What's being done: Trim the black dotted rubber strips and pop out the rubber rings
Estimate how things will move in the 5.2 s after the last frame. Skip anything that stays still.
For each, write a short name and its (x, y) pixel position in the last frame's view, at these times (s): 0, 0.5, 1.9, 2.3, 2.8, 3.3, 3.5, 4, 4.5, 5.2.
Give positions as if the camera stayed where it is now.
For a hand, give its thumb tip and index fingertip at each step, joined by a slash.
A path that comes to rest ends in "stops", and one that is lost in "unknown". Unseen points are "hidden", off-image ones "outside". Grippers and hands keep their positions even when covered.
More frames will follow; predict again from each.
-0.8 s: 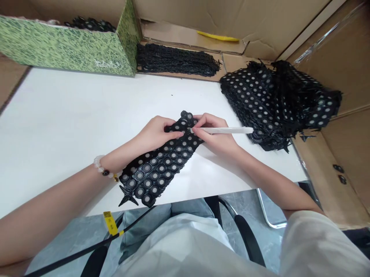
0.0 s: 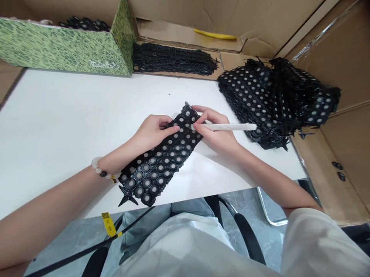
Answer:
white craft knife: (224, 127) (226, 130) (216, 136) (209, 139) (223, 131) (220, 131) (221, 130) (217, 134) (212, 138) (218, 133)
left hand: (183, 128)/(174, 134) (186, 133)/(180, 140) (182, 137)/(177, 141) (184, 138)/(173, 143) (185, 140)/(174, 143) (184, 140)/(173, 143) (184, 140)/(173, 144) (185, 140)/(172, 144) (184, 139)/(174, 145) (184, 143)/(170, 145)
right hand: (193, 125)/(198, 129) (194, 128)/(198, 132) (189, 134)/(192, 137) (185, 134)/(188, 138) (192, 132)/(197, 135) (190, 133)/(194, 135) (190, 132)/(195, 134) (189, 133)/(193, 135) (186, 134)/(191, 137) (191, 138)/(195, 140)

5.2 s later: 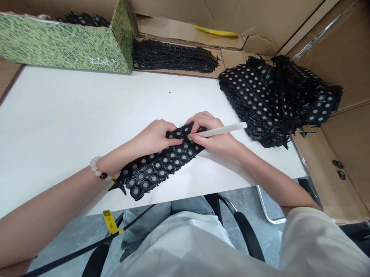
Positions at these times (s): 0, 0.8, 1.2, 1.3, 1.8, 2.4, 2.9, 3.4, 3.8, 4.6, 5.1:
black dotted rubber strip: (164, 159) (163, 159) (163, 154) (163, 154) (164, 152) (162, 140) (163, 140) stops
white craft knife: (219, 132) (213, 139) (220, 130) (220, 131) (211, 135) (229, 116) (219, 119) (225, 126) (224, 127) (218, 136) (212, 137)
left hand: (184, 142)/(171, 143) (187, 145)/(174, 142) (184, 141)/(169, 142) (184, 140)/(169, 142) (181, 138)/(168, 139) (175, 121)/(172, 119) (184, 129)/(179, 120) (184, 131)/(179, 121) stops
right hand: (191, 136)/(195, 139) (187, 133)/(192, 138) (192, 133)/(198, 135) (192, 133)/(198, 135) (187, 131)/(191, 134) (199, 115)/(204, 120) (195, 117)/(201, 122) (192, 124)/(198, 126) (192, 126)/(198, 129) (190, 127)/(194, 133) (188, 128)/(191, 132)

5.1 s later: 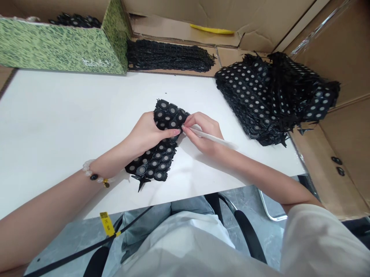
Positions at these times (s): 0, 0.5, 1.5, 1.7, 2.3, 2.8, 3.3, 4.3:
white craft knife: (209, 137) (219, 121) (221, 124) (219, 126) (219, 124) (219, 126) (212, 134) (217, 128)
left hand: (181, 131)/(175, 124) (174, 125)/(172, 117) (180, 133)/(175, 120) (180, 132)/(177, 119) (177, 129)/(174, 120) (181, 136)/(179, 122) (183, 136)/(181, 124) (179, 133)/(170, 136)
right hand: (184, 128)/(188, 133) (190, 124)/(195, 127) (186, 124)/(196, 127) (186, 126)/(195, 129) (189, 124)/(196, 128) (188, 128)/(193, 131) (186, 130)/(190, 134) (187, 128)/(192, 131)

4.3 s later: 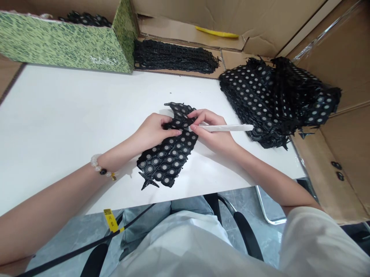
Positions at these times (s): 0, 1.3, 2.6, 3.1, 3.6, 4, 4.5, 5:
black dotted rubber strip: (170, 145) (175, 143) (176, 144) (176, 143) (177, 143) (176, 143) (177, 143) (180, 142)
white craft knife: (221, 129) (228, 126) (216, 136) (231, 132) (228, 130) (228, 129) (220, 136) (221, 134)
left hand: (182, 132)/(173, 134) (186, 130)/(179, 133) (187, 132)/(171, 139) (183, 126)/(172, 133) (185, 125)/(185, 128) (178, 137)/(173, 134) (183, 137)/(177, 135) (184, 136)/(171, 140)
right hand: (191, 127)/(196, 130) (196, 120)/(201, 126) (189, 129)/(191, 133) (197, 122)/(201, 128) (195, 121)/(199, 126) (195, 120)/(200, 125) (191, 130)/(195, 135) (189, 130)/(194, 134)

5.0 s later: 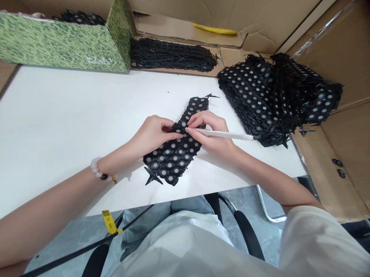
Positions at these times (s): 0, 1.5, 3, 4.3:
black dotted rubber strip: (178, 142) (177, 142) (173, 135) (172, 138)
left hand: (183, 136)/(169, 140) (184, 136)/(175, 141) (185, 137)/(180, 126) (184, 133)/(180, 131)

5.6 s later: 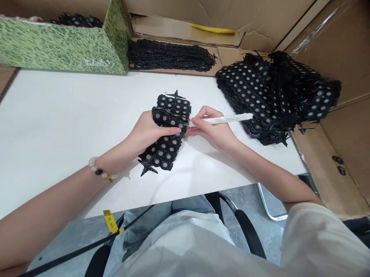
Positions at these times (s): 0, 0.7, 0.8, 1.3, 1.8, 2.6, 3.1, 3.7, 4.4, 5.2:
white craft knife: (221, 120) (217, 130) (214, 133) (213, 129) (226, 121) (222, 124) (223, 127) (216, 130) (220, 124) (216, 132)
left hand: (182, 131)/(175, 120) (181, 128)/(174, 119) (181, 127)/(174, 119) (183, 129)/(179, 118) (178, 131)/(180, 123) (183, 128)/(180, 116) (182, 129)/(178, 119) (185, 131)/(180, 120) (184, 128)/(181, 120) (182, 129)/(181, 126)
right hand: (188, 119)/(197, 123) (186, 124)/(193, 128) (185, 126)/(192, 128) (186, 121)/(192, 126) (197, 111)/(204, 117) (189, 120)/(198, 125) (190, 121)/(198, 126) (185, 124)/(192, 128) (188, 120)/(197, 125) (187, 125)/(194, 129)

